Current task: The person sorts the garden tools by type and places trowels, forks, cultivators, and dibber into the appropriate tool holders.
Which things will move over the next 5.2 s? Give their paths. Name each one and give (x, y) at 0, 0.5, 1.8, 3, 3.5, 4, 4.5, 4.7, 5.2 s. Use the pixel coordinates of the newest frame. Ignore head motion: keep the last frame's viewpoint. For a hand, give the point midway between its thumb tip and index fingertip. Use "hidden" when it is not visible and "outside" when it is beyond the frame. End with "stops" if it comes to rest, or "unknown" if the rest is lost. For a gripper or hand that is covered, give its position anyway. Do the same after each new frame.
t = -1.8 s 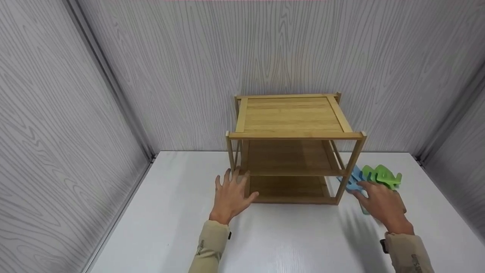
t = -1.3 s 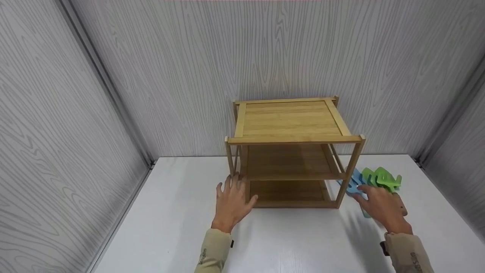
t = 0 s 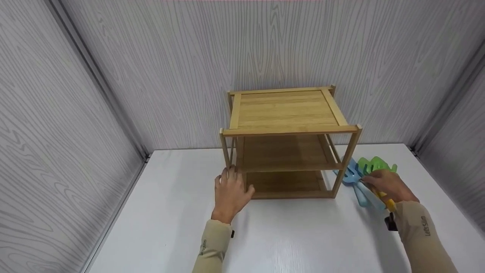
right hand: (360, 175) (364, 175) (362, 180) (359, 192) (359, 191) (360, 189) stops

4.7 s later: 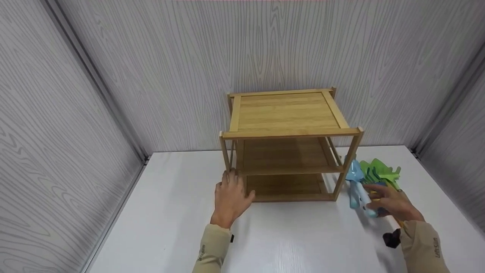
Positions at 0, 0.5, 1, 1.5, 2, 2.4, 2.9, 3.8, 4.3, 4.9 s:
light blue three-prong garden fork: (358, 182) (358, 179) (363, 172) (365, 170) (369, 167) (372, 166) (377, 163) (361, 160) (340, 161) (318, 159)
right hand: (361, 192) (360, 189) (364, 185) (366, 183) (368, 181) (371, 180) (374, 178) (359, 176) (342, 177) (322, 175)

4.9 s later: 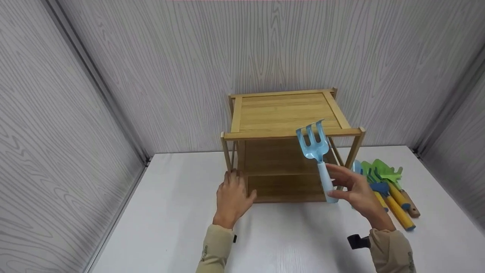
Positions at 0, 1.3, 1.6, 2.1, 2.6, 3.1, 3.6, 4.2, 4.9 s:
light blue three-prong garden fork: (320, 160) (285, 151) (279, 141) (274, 133) (269, 126) (265, 118) (261, 113) (255, 110) (252, 108)
right hand: (323, 176) (290, 167) (284, 158) (277, 149) (273, 139) (266, 127) (260, 118) (252, 114) (248, 114)

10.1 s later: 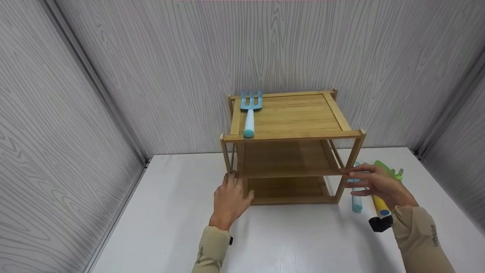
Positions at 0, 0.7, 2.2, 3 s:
right hand: (344, 169) (356, 170) (379, 181) (386, 188)

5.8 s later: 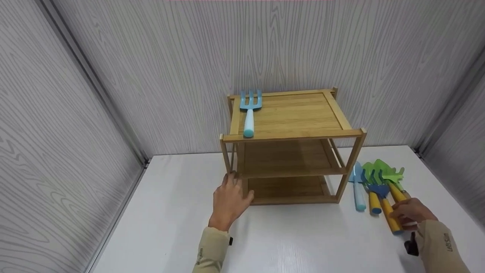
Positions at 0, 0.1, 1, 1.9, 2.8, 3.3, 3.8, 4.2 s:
dark blue cultivator with yellow handle: (383, 197) (383, 197) (380, 193) (379, 187) (380, 178) (378, 176) (379, 171) (383, 167)

